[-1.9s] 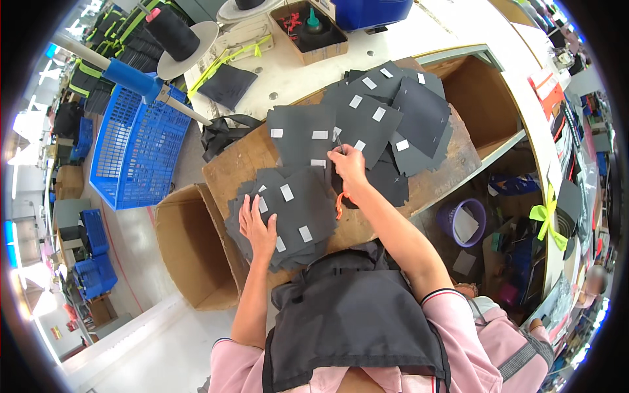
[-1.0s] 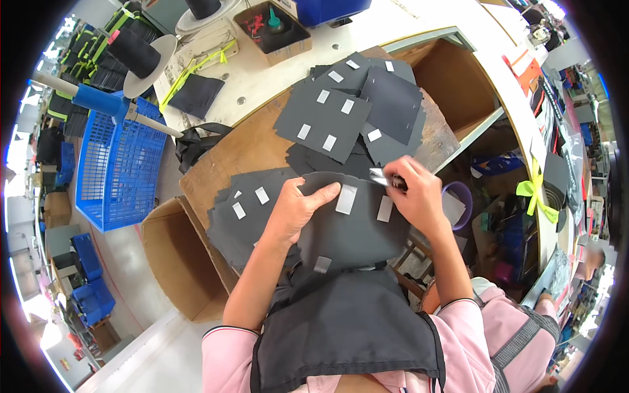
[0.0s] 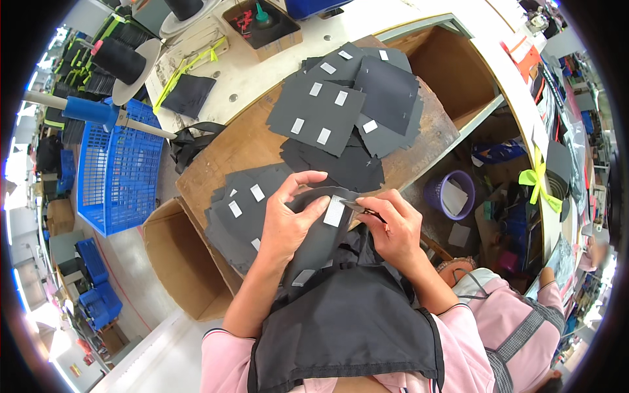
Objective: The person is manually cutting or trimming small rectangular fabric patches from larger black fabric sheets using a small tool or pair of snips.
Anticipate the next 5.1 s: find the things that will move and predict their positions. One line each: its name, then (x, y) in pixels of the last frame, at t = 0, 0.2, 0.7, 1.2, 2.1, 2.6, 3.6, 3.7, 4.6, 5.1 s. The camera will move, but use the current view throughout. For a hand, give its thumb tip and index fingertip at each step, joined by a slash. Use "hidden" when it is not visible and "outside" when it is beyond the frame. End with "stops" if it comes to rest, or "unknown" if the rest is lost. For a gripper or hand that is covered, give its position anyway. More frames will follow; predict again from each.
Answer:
thread snips with orange cord: (366, 210) (368, 211) (373, 195) (374, 209) (366, 214) (363, 213) (384, 197) (372, 205) (363, 223) (378, 211)
black fabric panel with white patches: (320, 228) (321, 228) (335, 239) (334, 228) (330, 238) (331, 234) (345, 194) (344, 201) (328, 228) (326, 197)
left hand: (329, 201)/(325, 177) (328, 201)/(327, 180) (337, 212)/(329, 198) (323, 204)/(308, 200) (332, 213)/(315, 204) (327, 208)/(311, 196) (292, 209)/(247, 155) (337, 220)/(316, 155) (332, 224)/(330, 190) (318, 209)/(327, 193)
right hand: (361, 215)/(364, 201) (365, 214)/(368, 199) (355, 208)/(363, 206) (370, 214)/(377, 197) (377, 224)/(375, 211) (369, 220)/(370, 202) (365, 201)/(365, 199) (358, 211)/(360, 206) (363, 230)/(368, 216) (371, 215)/(373, 205)

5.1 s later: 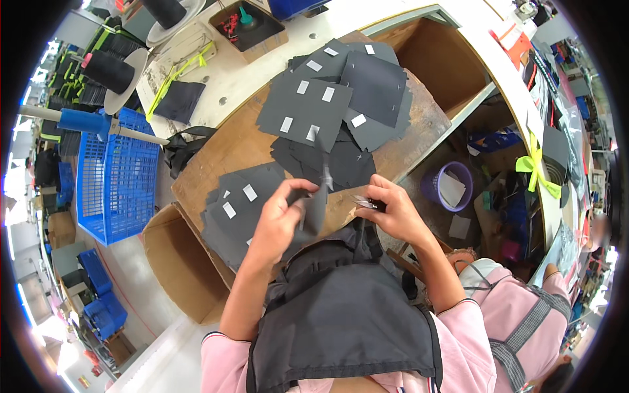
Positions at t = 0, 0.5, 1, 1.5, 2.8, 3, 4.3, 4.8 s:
thread snips with orange cord: (370, 203) (359, 162) (380, 192) (343, 203) (361, 204) (353, 204) (307, 218) (306, 206)
black fabric panel with white patches: (314, 192) (318, 197) (336, 215) (338, 226) (343, 229) (342, 232) (271, 208) (270, 217)
stack of black fabric panels: (241, 211) (241, 211) (241, 211) (241, 211) (241, 211) (241, 211) (241, 211) (245, 233)
left hand: (307, 204)/(316, 188) (309, 197)/(311, 188) (320, 201)/(317, 192) (325, 214)/(321, 206) (332, 216)/(328, 205) (331, 215)/(326, 207) (248, 208)/(212, 185) (251, 225)/(238, 217)
right hand: (363, 208)/(364, 198) (345, 164)/(339, 145) (365, 196)/(372, 177) (354, 209)/(349, 193) (365, 208)/(363, 192) (362, 213)/(357, 194) (297, 223)/(288, 211) (298, 212)/(290, 197)

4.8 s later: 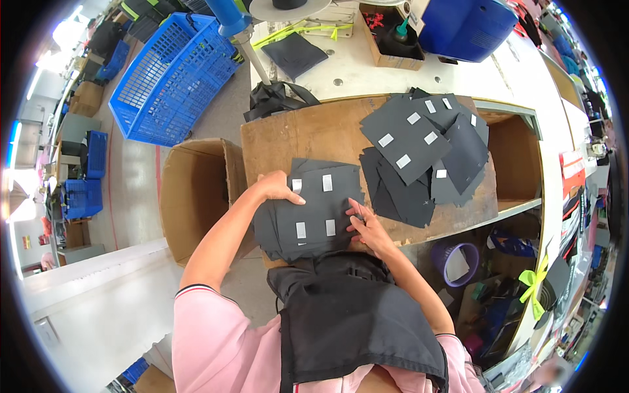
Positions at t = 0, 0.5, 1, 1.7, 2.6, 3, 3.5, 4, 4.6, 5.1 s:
thread snips with orange cord: (361, 216) (361, 220) (392, 234) (336, 246) (323, 263) (365, 250) (451, 179) (443, 170) (437, 210) (438, 231)
black fabric panel with white patches: (316, 206) (318, 225) (297, 221) (192, 236) (224, 178) (224, 178) hidden hidden hidden hidden
stack of black fabric panels: (306, 212) (316, 237) (284, 240) (184, 242) (222, 181) (222, 181) hidden hidden hidden hidden
black fabric panel with white patches: (408, 140) (408, 140) (408, 140) (408, 140) (408, 140) (408, 140) (407, 139) (415, 175) (407, 215) (414, 228)
left hand: (302, 206)/(286, 190) (303, 231)/(293, 205) (280, 246)/(266, 226) (184, 244)/(178, 238) (219, 211)/(211, 209) (226, 179)/(223, 170) (390, 154)/(391, 129) (404, 164)/(407, 129) (420, 206)/(418, 199) (419, 226)/(418, 214)
right hand: (352, 218)/(350, 200) (353, 221)/(347, 206) (378, 225)/(370, 216) (324, 245)/(326, 242) (312, 261)/(315, 259) (354, 243)/(351, 240) (449, 170)/(446, 170) (435, 173)/(435, 170) (429, 214)/(440, 199) (434, 234)/(446, 221)

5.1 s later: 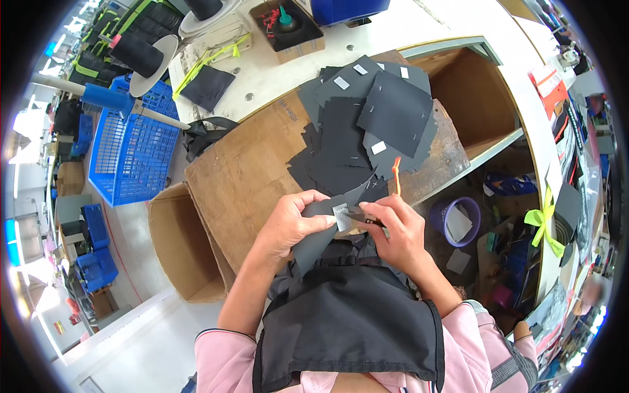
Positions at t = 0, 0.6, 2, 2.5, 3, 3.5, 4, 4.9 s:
thread snips with orange cord: (364, 218) (374, 218) (385, 212) (367, 213) (366, 226) (364, 227) (362, 229) (361, 180)
black fabric panel with white patches: (324, 226) (330, 225) (325, 232) (355, 235) (337, 232) (329, 238) (331, 239) (322, 198)
left hand: (333, 221)/(334, 207) (336, 218)/(333, 204) (334, 227)/(337, 214) (335, 229)/(339, 207) (335, 215)/(337, 224) (335, 218)/(336, 229) (335, 219)/(336, 230) (262, 197)/(263, 163)
right hand: (364, 221)/(366, 206) (360, 222)/(366, 207) (371, 213)/(373, 197) (354, 226)/(360, 222) (374, 232)/(371, 214) (374, 235)/(370, 216) (369, 233)/(368, 220) (343, 185)/(339, 182)

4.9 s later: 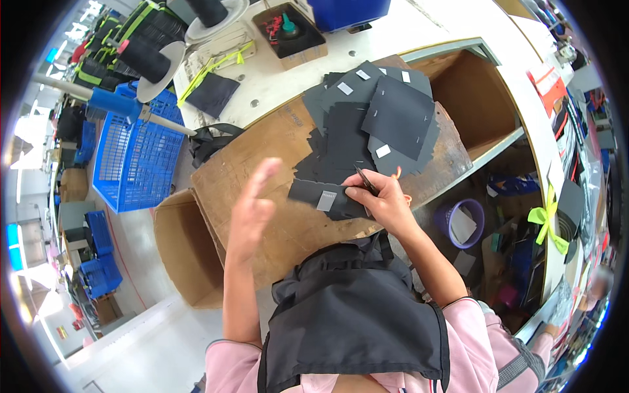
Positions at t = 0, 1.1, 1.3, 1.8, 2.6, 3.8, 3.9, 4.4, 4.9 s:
thread snips with orange cord: (367, 183) (348, 218) (367, 205) (376, 198) (359, 222) (390, 150) (399, 139) (427, 195) (378, 234)
black fabric panel with white patches: (329, 200) (315, 226) (315, 229) (323, 240) (323, 240) (260, 211) (252, 212) stops
black fabric panel with white patches: (399, 116) (399, 116) (399, 116) (399, 116) (399, 116) (399, 112) (405, 111) (347, 203) (312, 225)
left hand: (271, 200)/(272, 168) (322, 204)/(326, 213) (322, 209)/(326, 217) (336, 212)/(338, 210) (333, 207)/(336, 214) (252, 184)/(236, 165) (274, 172)/(260, 152) (288, 173)/(319, 163) (319, 210)/(322, 198)
right hand: (350, 187)/(346, 185) (357, 221)/(357, 207) (361, 215)/(359, 197) (357, 208)/(360, 199) (363, 229)/(365, 214) (397, 150)/(401, 143) (402, 144)/(407, 136) (407, 198)/(409, 199) (370, 229)/(371, 210)

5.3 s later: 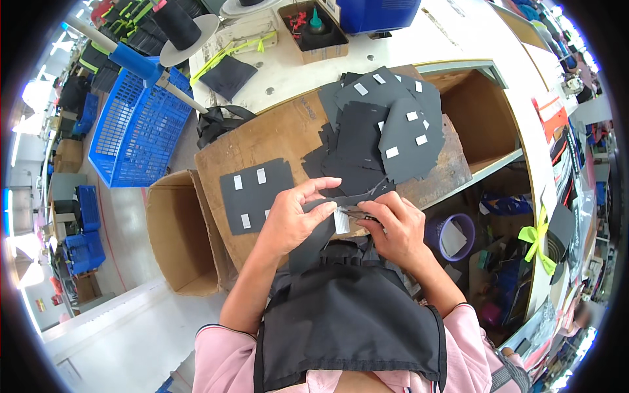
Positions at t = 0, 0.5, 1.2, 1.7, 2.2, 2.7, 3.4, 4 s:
thread snips with orange cord: (360, 215) (359, 219) (388, 203) (368, 208) (381, 200) (378, 191) (372, 198) (350, 216)
black fabric panel with white patches: (319, 228) (320, 227) (350, 232) (360, 227) (351, 232) (315, 167) (349, 223) (321, 226)
left hand: (334, 205)/(336, 183) (338, 209)/(338, 182) (343, 206)/(345, 200) (344, 196)/(348, 201) (348, 196)/(352, 195) (258, 173)/(267, 163) (338, 203)/(330, 167) (322, 187)/(325, 202)
right hand: (363, 219)/(367, 205) (367, 226)/(369, 215) (371, 209)/(371, 198) (373, 215)/(376, 199) (381, 203)/(384, 191) (356, 189)/(362, 198) (356, 204)/(352, 199) (354, 226)/(357, 208)

